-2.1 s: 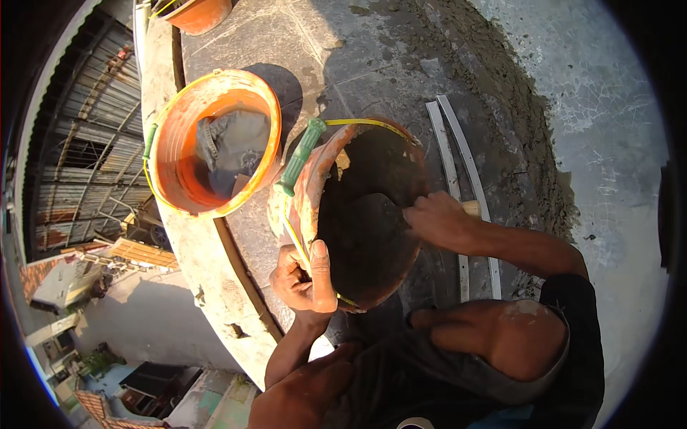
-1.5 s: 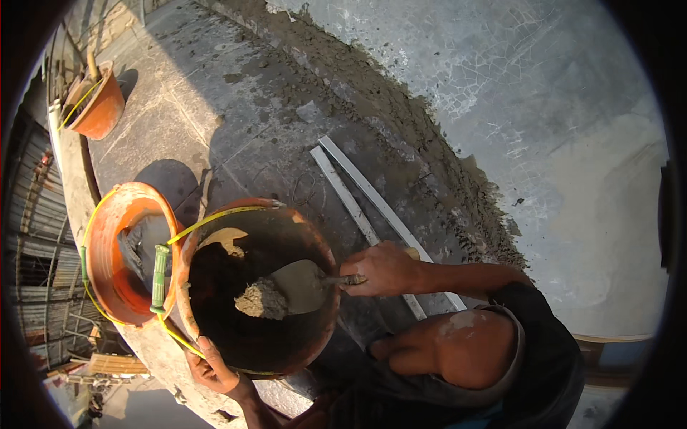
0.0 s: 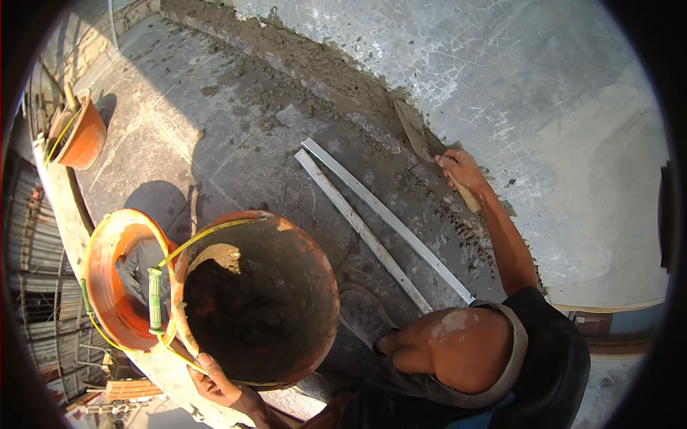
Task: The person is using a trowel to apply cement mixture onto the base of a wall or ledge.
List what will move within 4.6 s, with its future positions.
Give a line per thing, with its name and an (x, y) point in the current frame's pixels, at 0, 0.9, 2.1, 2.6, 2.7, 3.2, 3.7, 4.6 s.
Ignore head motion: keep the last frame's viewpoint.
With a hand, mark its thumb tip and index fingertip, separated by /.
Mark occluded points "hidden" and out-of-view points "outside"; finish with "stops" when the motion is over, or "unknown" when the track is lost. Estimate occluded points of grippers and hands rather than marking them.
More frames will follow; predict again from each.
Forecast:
pointed steel trowel with wooden handle: (426, 151) (469, 178) (405, 280) (441, 206) (432, 203) (457, 199) (461, 227) (281, 248)
orange mortar bucket with yellow handle and green grip: (255, 299) (248, 298) (246, 302) (249, 301) (247, 303) (242, 304) (246, 306) (250, 304)
left hand: (199, 357)/(211, 357) (187, 354)/(189, 342) (181, 360)/(183, 345) (185, 356)/(185, 340) (183, 359)/(184, 344) (179, 359)/(182, 348) (189, 351)/(189, 335) (220, 335)/(217, 341)
right hand: (436, 159)/(439, 167) (480, 182)/(482, 191) (442, 265)/(443, 269) (454, 214)/(455, 219) (444, 209)/(444, 214) (472, 209)/(469, 214) (474, 236)/(479, 233) (314, 257)/(308, 250)

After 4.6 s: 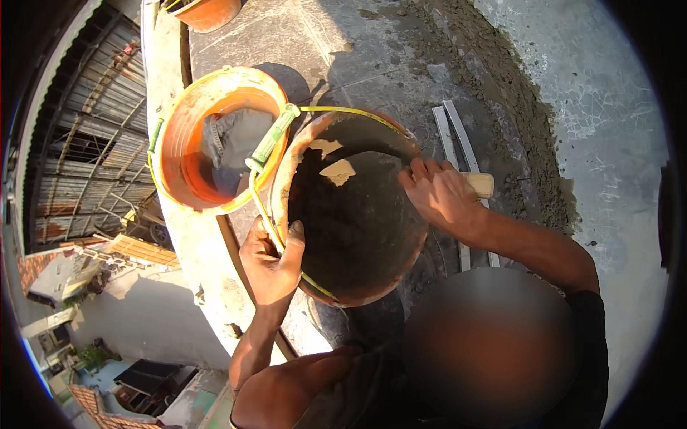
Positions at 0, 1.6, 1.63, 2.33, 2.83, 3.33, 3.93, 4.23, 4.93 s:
pointed steel trowel with wooden handle: (395, 176) hidden hidden outside outside outside outside outside outside
orange mortar bucket with yellow handle and green grip: (350, 208) hidden hidden hidden outside outside outside outside outside

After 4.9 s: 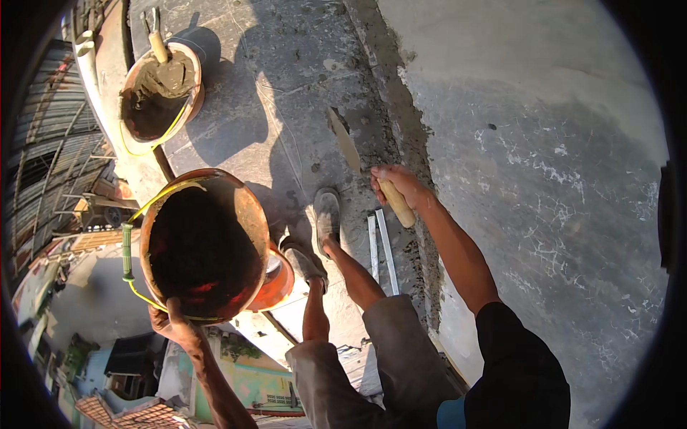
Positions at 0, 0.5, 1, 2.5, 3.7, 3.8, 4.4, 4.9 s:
pointed steel trowel with wooden handle: (356, 161) (346, 230) (343, 232) (426, 104) (336, 221) (338, 219) (311, 231) (354, 116)
orange mortar bucket with yellow handle and green grip: (205, 246) (251, 242) (319, 220) (209, 216) (257, 204) (259, 204) (247, 197) (208, 222)
left hand: (174, 296)/(167, 289) (214, 296)/(211, 308) (274, 301)/(267, 317) (168, 260)/(169, 257) (212, 272)/(206, 282) (214, 273)/(208, 281) (201, 255)/(194, 266) (173, 267)/(170, 265)
right hand: (385, 168)/(386, 178) (384, 254)/(386, 237) (373, 252)/(375, 237) (428, 122)/(433, 133) (364, 243)/(369, 234) (367, 242)/(372, 233) (346, 250)/(354, 238) (381, 119)/(386, 133)

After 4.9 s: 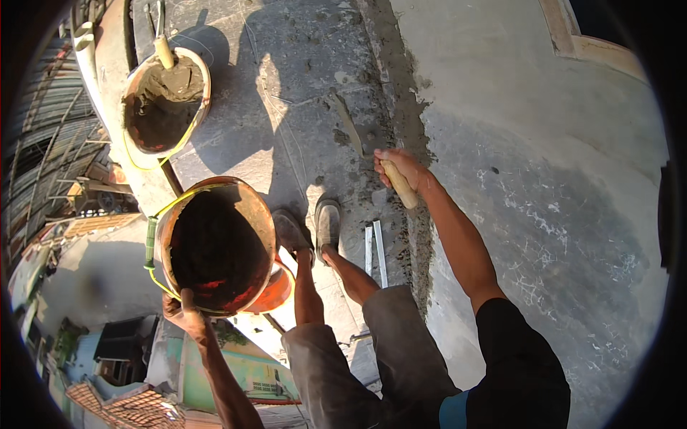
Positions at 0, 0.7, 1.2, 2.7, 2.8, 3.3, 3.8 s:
pointed steel trowel with wooden handle: (360, 147) (313, 236) (321, 282) (437, 149) (413, 162) (382, 115) (412, 122)
orange mortar bucket with yellow handle and green grip: (218, 246) (270, 252) (293, 263) (200, 226) (209, 219) (243, 193) (253, 197)
left hand: (187, 289)/(183, 287) (239, 306)/(232, 322) (272, 326)/(265, 345) (162, 266)/(159, 263) (166, 262)/(163, 256) (196, 238)/(193, 229) (201, 245)/(199, 242)
right hand: (385, 153)/(388, 166) (328, 265)/(325, 248) (339, 304)/(345, 288) (444, 165)/(445, 175) (420, 175)/(424, 181) (391, 127)/(397, 129) (416, 143)/(419, 146)

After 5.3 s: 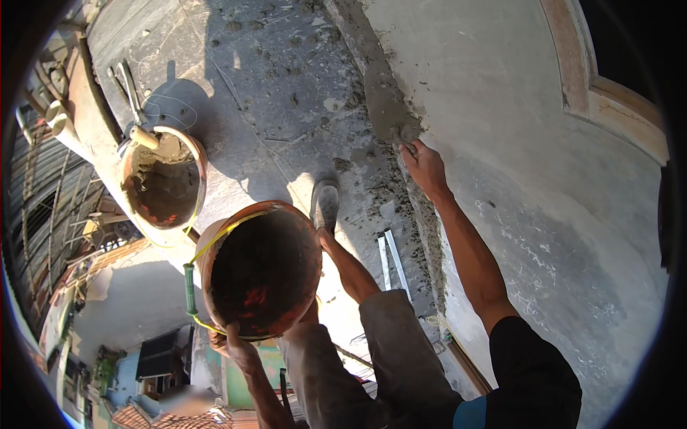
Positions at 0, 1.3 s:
pointed steel trowel with wooden handle: (394, 128) (415, 147)
right hand: (408, 147)/(416, 150) (417, 161)/(423, 164)

